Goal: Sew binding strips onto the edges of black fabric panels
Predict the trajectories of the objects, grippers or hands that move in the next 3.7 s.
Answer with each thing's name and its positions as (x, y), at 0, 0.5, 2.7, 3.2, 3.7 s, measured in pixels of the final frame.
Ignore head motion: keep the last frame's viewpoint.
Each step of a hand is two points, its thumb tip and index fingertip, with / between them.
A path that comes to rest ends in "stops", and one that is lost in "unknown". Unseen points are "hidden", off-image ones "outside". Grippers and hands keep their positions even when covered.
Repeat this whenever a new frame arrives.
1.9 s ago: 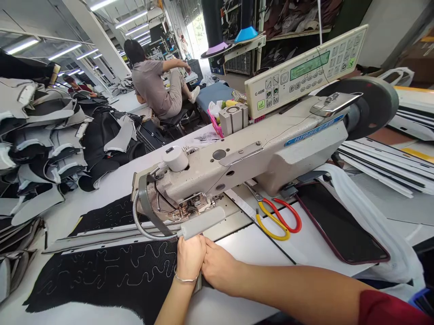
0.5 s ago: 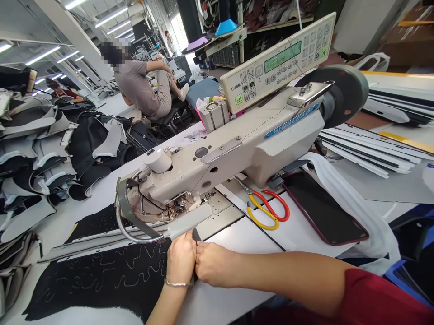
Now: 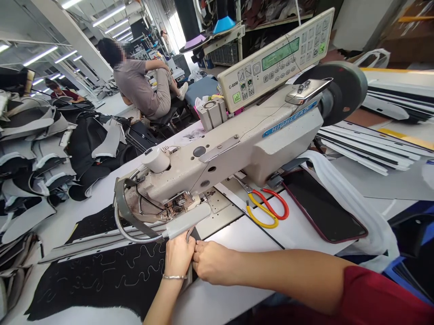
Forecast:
black fabric panel with orange stripe and grey backing: (117, 266) (116, 267) (116, 263) (114, 254) (112, 252)
left hand: (188, 237)/(191, 228) (189, 237)/(195, 232) (187, 250)/(194, 245) (187, 229)/(189, 228) (180, 241)/(187, 233)
right hand: (199, 270)/(200, 269) (202, 273)/(204, 273) (198, 274)/(192, 264) (192, 257)/(189, 253) (182, 269)/(178, 253)

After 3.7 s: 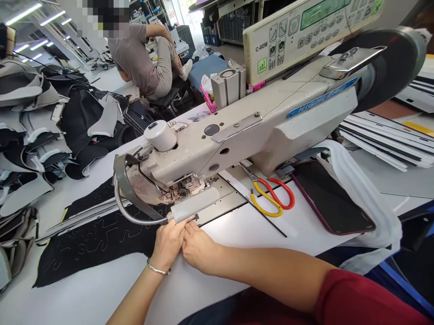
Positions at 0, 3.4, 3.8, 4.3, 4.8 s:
black fabric panel with orange stripe and grey backing: (112, 232) (127, 302) (136, 299) (130, 297) (118, 303)
white gooseneck sewing lamp: (195, 204) (195, 204) (198, 206) outside outside
left hand: (180, 224)/(188, 216) outside outside outside outside/(146, 312)
right hand: (181, 249)/(178, 235) (213, 263)/(216, 250) (211, 238)/(207, 195) outside outside

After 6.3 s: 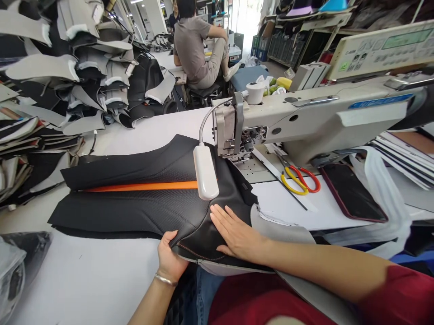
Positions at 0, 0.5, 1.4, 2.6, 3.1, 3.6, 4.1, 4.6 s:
black fabric panel with orange stripe and grey backing: (176, 199) (174, 197) (175, 197) (160, 217) (117, 212) (125, 210) (133, 203) (132, 203)
white gooseneck sewing lamp: (205, 172) (205, 172) (205, 172) (205, 172) (205, 172) (217, 166) (267, 144) (266, 146)
left hand: (179, 232)/(186, 229) (179, 232)/(186, 226) (179, 232)/(186, 225) (147, 253)/(144, 244) unknown

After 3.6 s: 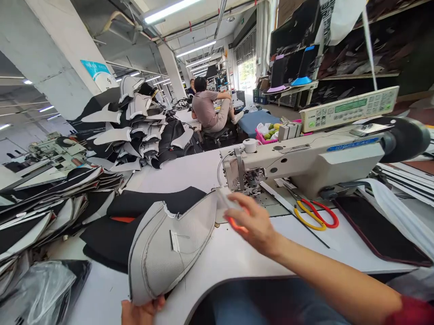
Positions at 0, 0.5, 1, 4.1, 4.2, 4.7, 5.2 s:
black fabric panel with orange stripe and grey backing: (157, 239) (162, 234) (165, 231) (191, 220) (190, 221) (191, 228) (196, 221)
white binding strip with black edge: (290, 209) (290, 209) (290, 209) (272, 218) (267, 212) (264, 255) (264, 256)
white gooseneck sewing lamp: (227, 200) (268, 182) stops
left hand: (132, 298)/(150, 290) (158, 281)/(154, 281) (164, 264)/(164, 267) (239, 230)/(240, 233) (238, 229)/(240, 233) (240, 214)/(238, 218) unknown
right hand: (232, 217)/(228, 216) (275, 185)/(278, 178) (221, 250)/(213, 238) (269, 185)/(271, 189) (269, 186)/(272, 190) (262, 244)/(259, 238) (258, 237)/(256, 235)

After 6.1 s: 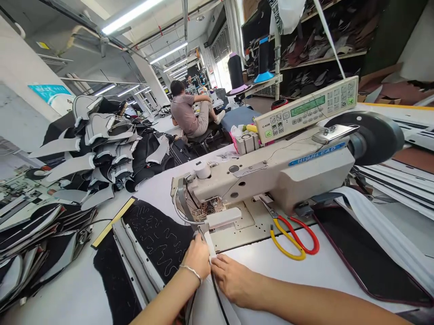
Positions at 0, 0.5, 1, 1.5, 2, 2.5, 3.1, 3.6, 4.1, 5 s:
black fabric panel with orange stripe and grey backing: (153, 266) (152, 265) (160, 255) (160, 256) (155, 251) (157, 251) (157, 248) (155, 240) (153, 232) (149, 241)
white binding strip with black edge: (221, 287) (227, 285) (220, 282) (215, 278) (216, 277) (216, 272) (217, 271) (222, 263) (225, 253) (234, 261)
left hand: (204, 261)/(208, 253) (200, 267)/(206, 260) (205, 265)/(212, 262) (204, 263)/(211, 263) (203, 263)/(208, 257) (207, 253)/(212, 246) (207, 251)/(212, 245) (209, 252)/(213, 249) (208, 251)/(211, 247) (212, 254)/(216, 241)
right hand: (220, 287)/(221, 285) (220, 277)/(222, 278) (227, 261)/(231, 265) (218, 250)/(209, 239) (219, 249)/(211, 239) (219, 241)/(215, 237) (220, 239)/(219, 239) (220, 242)/(219, 239) (220, 240)/(216, 236) (234, 241)/(233, 233)

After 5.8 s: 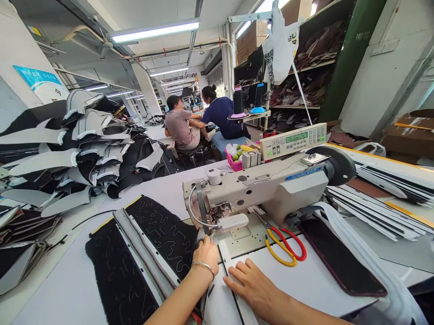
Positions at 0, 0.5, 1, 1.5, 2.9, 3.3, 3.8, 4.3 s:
black fabric panel with orange stripe and grey backing: (146, 262) (152, 258) (155, 254) (161, 256) (169, 264) stops
white binding strip with black edge: (234, 284) (228, 288) (226, 288) (223, 304) (225, 315) stops
left hand: (209, 261)/(213, 251) (205, 259)/(213, 253) (205, 259)/(212, 255) (204, 257)/(210, 256) (207, 264)/(214, 262) stops
right hand: (234, 288)/(227, 281) (230, 293)/(226, 291) (225, 288)/(221, 282) (223, 299)/(218, 285) (222, 292)/(223, 292) (224, 289)/(223, 291) (223, 289)/(225, 292) (222, 289)/(221, 288)

